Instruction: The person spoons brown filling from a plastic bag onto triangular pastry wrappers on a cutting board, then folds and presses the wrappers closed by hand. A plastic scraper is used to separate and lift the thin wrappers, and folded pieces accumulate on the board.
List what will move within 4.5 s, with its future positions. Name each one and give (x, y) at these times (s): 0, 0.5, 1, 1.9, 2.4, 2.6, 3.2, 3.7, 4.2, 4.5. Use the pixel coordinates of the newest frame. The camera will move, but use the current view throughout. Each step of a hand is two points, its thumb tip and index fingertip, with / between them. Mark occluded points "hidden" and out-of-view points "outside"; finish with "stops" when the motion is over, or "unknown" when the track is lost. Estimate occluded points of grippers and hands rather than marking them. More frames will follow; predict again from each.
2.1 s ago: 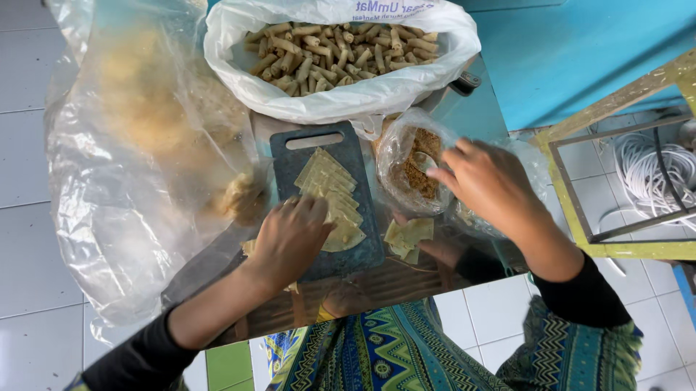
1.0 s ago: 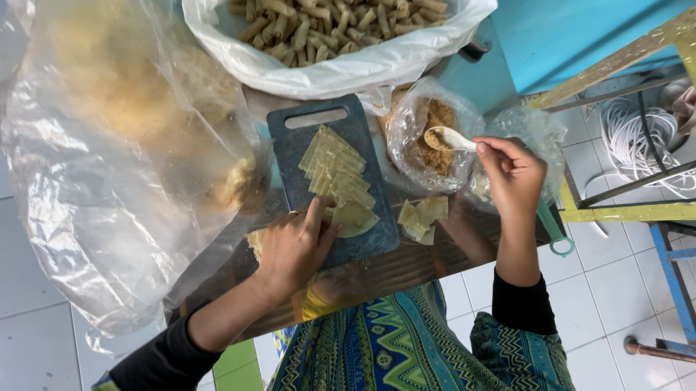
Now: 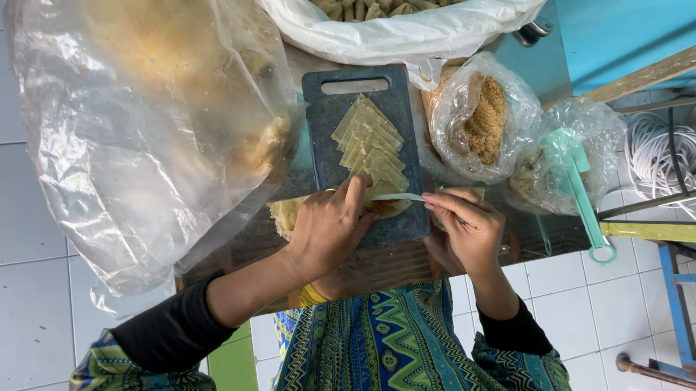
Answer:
small white plastic spoon: (399, 197) (399, 193) (398, 190) (392, 196) (396, 201) (397, 200) (475, 144) stops
triangular pastry wrapper: (386, 206) (386, 206) (386, 206) (386, 206) (386, 206) (386, 206) (386, 206) (381, 204) (375, 201) (373, 200)
left hand: (374, 216)/(365, 186) (376, 216)/(365, 181) (386, 211)/(365, 175) (373, 222)/(361, 180) (372, 221)/(360, 177) (371, 222)/(359, 177) (366, 226)/(367, 188) (357, 219)/(360, 214) (361, 204)/(361, 197) (356, 207)/(361, 195)
right hand: (429, 203)/(429, 192) (429, 200)/(428, 187) (428, 199)/(427, 185) (424, 203)/(423, 193) (426, 202)/(426, 193) (430, 203)/(430, 193) (449, 188)/(462, 177) (396, 212)/(403, 205) (388, 212)/(386, 200) (389, 207)/(388, 194)

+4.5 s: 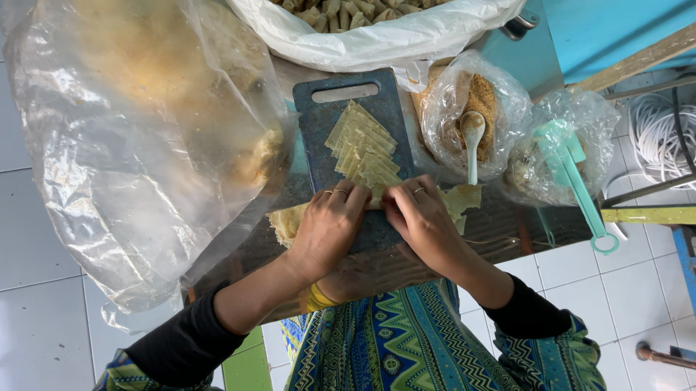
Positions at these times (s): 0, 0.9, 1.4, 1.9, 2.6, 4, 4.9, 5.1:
triangular pastry wrapper: (375, 201) (376, 199) (378, 195) (375, 187) (369, 169) hidden hidden hidden
triangular pastry wrapper: hidden hidden hidden (377, 192) (377, 192) (377, 192) (369, 183) (387, 172)
left hand: (358, 209)/(363, 197) (362, 202)/(361, 192) (363, 198)/(361, 191) (355, 198)/(359, 190) (362, 194)/(348, 180) (358, 187)/(344, 172) (350, 186)/(345, 170) (350, 187)/(348, 176)
right hand: (391, 207)/(389, 194) (394, 200)/(394, 194) (394, 195)/(397, 187) (394, 193)/(392, 184) (400, 182)/(386, 162) (401, 180)/(375, 173) (391, 194)/(387, 167) (403, 163)/(407, 129)

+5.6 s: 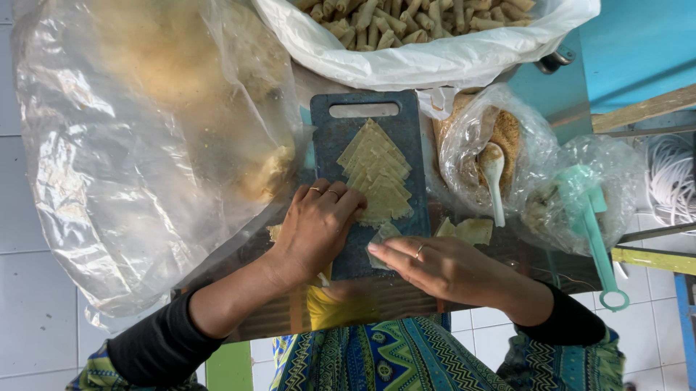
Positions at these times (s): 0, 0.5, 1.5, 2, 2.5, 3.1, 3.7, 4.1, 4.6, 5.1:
triangular pastry wrapper: (384, 243) (386, 251) (383, 260) stops
small torn pastry scrap: (446, 229) (446, 229) (447, 244) (438, 236) (422, 246) (370, 281) stops
left hand: (356, 211)/(359, 202) (373, 262)/(362, 245) (368, 266)/(370, 249) (366, 264)/(372, 246) (364, 261)/(372, 238) (363, 256)/(368, 233) (355, 263)/(361, 237) (364, 264)/(355, 245) (363, 266)/(360, 259) (358, 267)/(361, 250)
right hand: (409, 260)/(389, 243) (420, 278)/(396, 263) (445, 262)/(456, 242) (446, 249)/(455, 238) (430, 263)/(434, 252) (390, 299)/(382, 286) (390, 295)/(382, 285) (467, 243)/(470, 236) (500, 207)/(511, 208) (504, 202)/(510, 202)

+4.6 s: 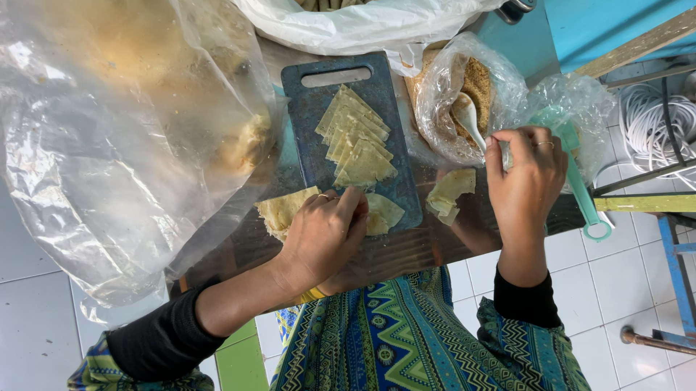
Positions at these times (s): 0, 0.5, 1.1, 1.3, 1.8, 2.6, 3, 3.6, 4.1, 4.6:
small white plastic spoon: (470, 122) (474, 122) (482, 120) (483, 121) (486, 119) (465, 153) (390, 207) (392, 219) (466, 155) (503, 117)
left hand: (360, 217)/(356, 209) (356, 218)/(356, 200) (353, 218)/(356, 197) (351, 216)/(356, 196) (351, 215)/(357, 193) (349, 215)/(357, 193) (351, 215)/(359, 194) (351, 216)/(359, 195) (349, 217)/(357, 196) (348, 225)/(351, 202)
right hand: (485, 145)/(495, 144) (488, 139)/(494, 138) (509, 137)/(508, 134) (508, 137)/(507, 134) (511, 136)/(509, 131) (493, 168)/(495, 160) (425, 216)/(425, 207) (424, 228)/(426, 217) (495, 176)/(499, 166) (423, 206)/(434, 198)

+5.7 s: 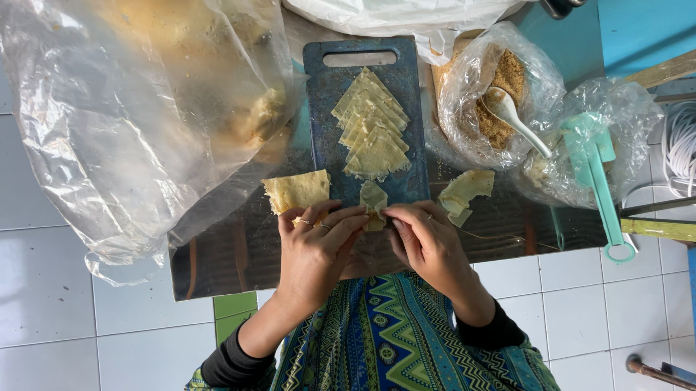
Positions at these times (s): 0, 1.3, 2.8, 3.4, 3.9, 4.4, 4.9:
triangular pastry wrapper: (373, 209) (374, 205) (372, 195) (374, 178) hidden hidden hidden
triangular pastry wrapper: (378, 155) (378, 155) (378, 155) (378, 155) (378, 155) (367, 151) (421, 99)
left hand: (358, 230)/(362, 216) (362, 220)/(365, 205) (363, 200)/(362, 194) (363, 126)/(366, 107) (355, 148)/(350, 143) (348, 146)/(342, 134) (346, 143)/(349, 140)
right hand: (391, 225)/(389, 210) (386, 226)/(384, 207) (388, 199)/(385, 190) (398, 189)/(385, 173) unknown

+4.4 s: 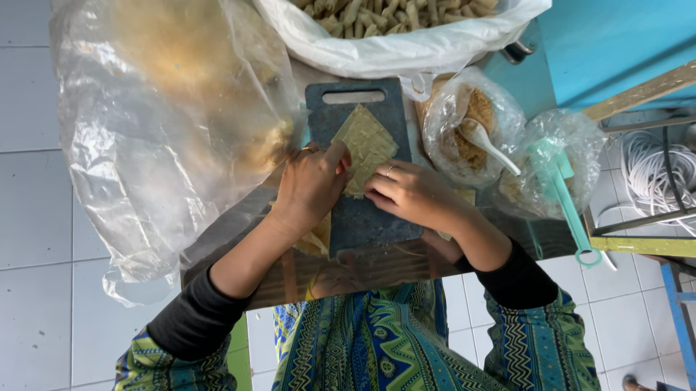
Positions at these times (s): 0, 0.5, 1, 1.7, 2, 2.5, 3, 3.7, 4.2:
small white plastic spoon: (485, 143) (485, 143) (485, 143) (482, 134) (481, 125) (474, 122) (492, 115) (498, 118) (484, 157)
triangular pastry wrapper: (364, 177) (409, 133) (371, 212) (376, 208) stops
left hand: (348, 173)/(343, 163) (347, 170)/(349, 168) (366, 201)/(349, 192) (374, 196)/(363, 190) (374, 201)/(365, 181) (368, 205)/(366, 185) (366, 200)/(365, 180) (364, 210)/(362, 183) (355, 213)/(354, 191)
right hand: (371, 196)/(373, 188) (417, 137)/(420, 132) (383, 235)/(379, 212) (483, 148)/(493, 134) (490, 141)/(491, 133) (482, 133)/(482, 127) (497, 123)/(503, 109) (504, 130)/(511, 117) (498, 179)/(506, 164)

